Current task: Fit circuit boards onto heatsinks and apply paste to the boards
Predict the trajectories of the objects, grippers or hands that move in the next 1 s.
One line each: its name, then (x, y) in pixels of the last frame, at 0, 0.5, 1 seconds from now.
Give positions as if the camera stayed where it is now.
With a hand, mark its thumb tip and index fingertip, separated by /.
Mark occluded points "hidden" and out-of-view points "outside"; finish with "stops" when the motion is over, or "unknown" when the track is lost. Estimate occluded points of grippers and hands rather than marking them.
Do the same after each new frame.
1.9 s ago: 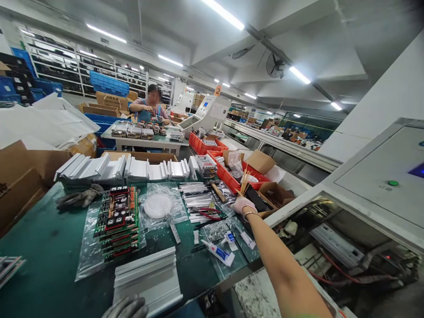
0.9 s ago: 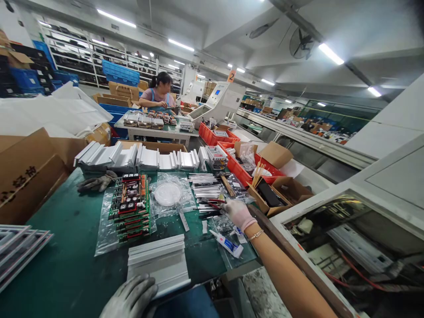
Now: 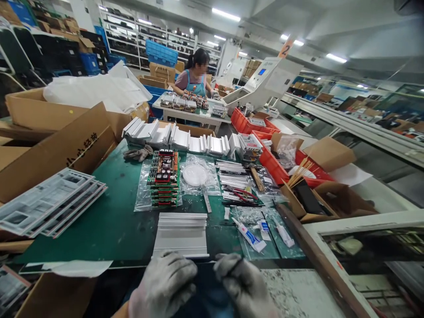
thin black strip: (211, 261) (217, 249) (194, 247)
left hand: (193, 284)/(198, 274) (185, 257)/(190, 255) (183, 258)/(193, 256)
right hand: (223, 281)/(214, 277) (241, 252)/(230, 251) (212, 251)/(198, 252)

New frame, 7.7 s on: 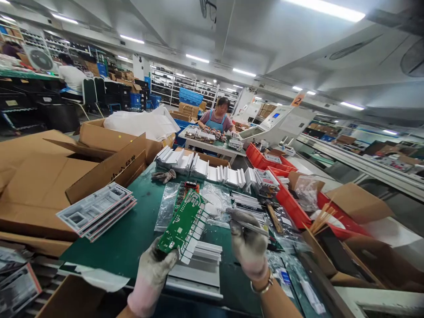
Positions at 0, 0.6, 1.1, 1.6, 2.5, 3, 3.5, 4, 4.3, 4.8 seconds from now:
aluminium heatsink: (199, 269) (199, 269) (199, 269) (199, 269) (199, 269) (199, 269) (199, 269) (199, 269) (199, 269) (204, 261)
green and red circuit board: (185, 225) (184, 223) (182, 233) (190, 241) (209, 259) (149, 245) (150, 257) (154, 254) (154, 253) (173, 261)
metal paste spatula: (240, 221) (193, 269) (248, 213) (220, 232) stops
flat silver strip: hidden hidden hidden hidden hidden hidden hidden (249, 275) (242, 286) (230, 295)
left hand: (178, 249)/(175, 243) (177, 245)/(171, 235) (167, 251)/(163, 248) unknown
right hand: (232, 220)/(228, 219) (215, 304)/(202, 289) (235, 213)/(231, 209) (223, 226)/(218, 216) (234, 274)/(225, 229) (244, 218)/(245, 221) (253, 217)/(249, 214) (248, 290)/(246, 288) (232, 295)/(230, 282) (221, 292)/(217, 280)

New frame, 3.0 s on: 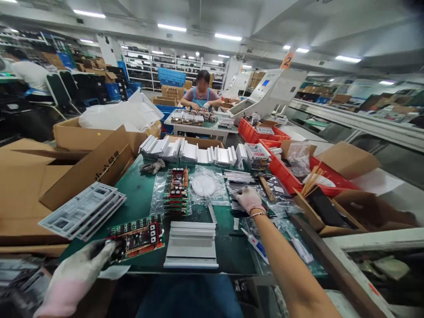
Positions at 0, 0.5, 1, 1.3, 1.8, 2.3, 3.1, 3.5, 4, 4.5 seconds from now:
aluminium heatsink: (191, 245) (191, 245) (191, 245) (191, 245) (192, 243) (185, 240) (185, 240) (185, 240) (185, 240) (183, 245)
green and red circuit board: (136, 238) (138, 249) (141, 245) (141, 244) (163, 246) (182, 249) (183, 248) (183, 247) (184, 248) (181, 254)
flat silver strip: hidden hidden (240, 246) (235, 255) (224, 265) (211, 276) (216, 243) (215, 242) (213, 241) (218, 241)
left hand: (113, 241)/(112, 246) (123, 244)/(120, 254) (129, 241)/(123, 253) (130, 239)/(122, 254) (143, 246)/(141, 250) (164, 267)/(158, 253) (159, 262)/(164, 237) (160, 261)/(164, 237) (162, 261)/(165, 237) (162, 270)/(164, 246)
right hand: (235, 195)/(237, 197) (241, 193)/(238, 190) (239, 258)/(239, 256) (226, 264)/(225, 254) (215, 265)/(212, 254) (206, 272)/(201, 274) (227, 251)/(216, 237) (226, 250)/(215, 237) (222, 244)/(216, 238) (226, 252)/(231, 238)

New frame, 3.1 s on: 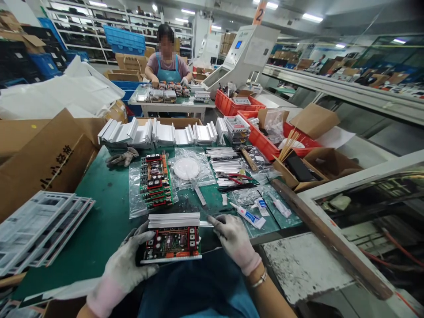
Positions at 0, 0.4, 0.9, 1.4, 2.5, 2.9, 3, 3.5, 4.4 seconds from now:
aluminium heatsink: (173, 234) (173, 234) (173, 234) (171, 241) (156, 241) (156, 241) (156, 241) (165, 232) (168, 234)
green and red circuit board: (172, 243) (171, 242) (172, 244) (169, 251) (154, 266) (154, 266) hidden hidden hidden
white plastic cover panel: (30, 227) (30, 227) (30, 227) (30, 227) (48, 234) (182, 279) (181, 257) (179, 244) (173, 242)
left hand: (149, 261)/(150, 234) (151, 259)/(150, 235) (153, 259)/(150, 234) (154, 268)/(151, 245) (21, 269)/(35, 251) (136, 314)/(146, 263) (152, 310)/(140, 243) (153, 270)/(151, 236) (152, 270)/(153, 240)
right hand: (219, 228)/(205, 219) (217, 228)/(205, 219) (213, 225)/(205, 221) (217, 232)/(220, 216) unknown

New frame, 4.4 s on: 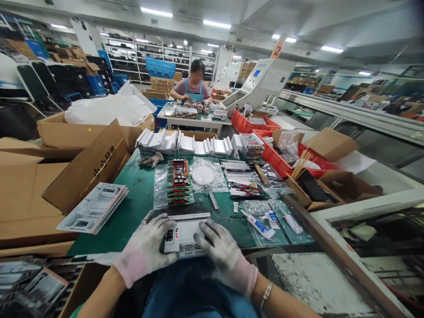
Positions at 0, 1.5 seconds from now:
left hand: (171, 251)/(174, 227) (170, 253)/(181, 253)
right hand: (199, 262)/(196, 233) (205, 257)/(198, 248)

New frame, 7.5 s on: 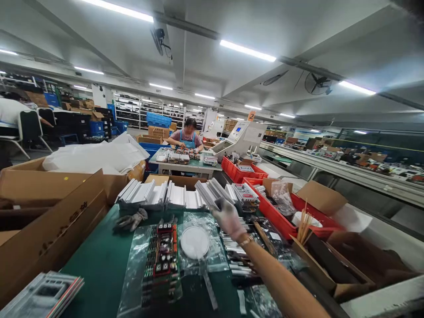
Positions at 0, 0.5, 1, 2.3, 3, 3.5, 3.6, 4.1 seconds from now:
aluminium heatsink: (212, 194) outside outside outside outside outside outside outside
right hand: (212, 206)/(213, 208) outside (264, 280)/(256, 277) outside outside outside outside (211, 280)/(201, 283)

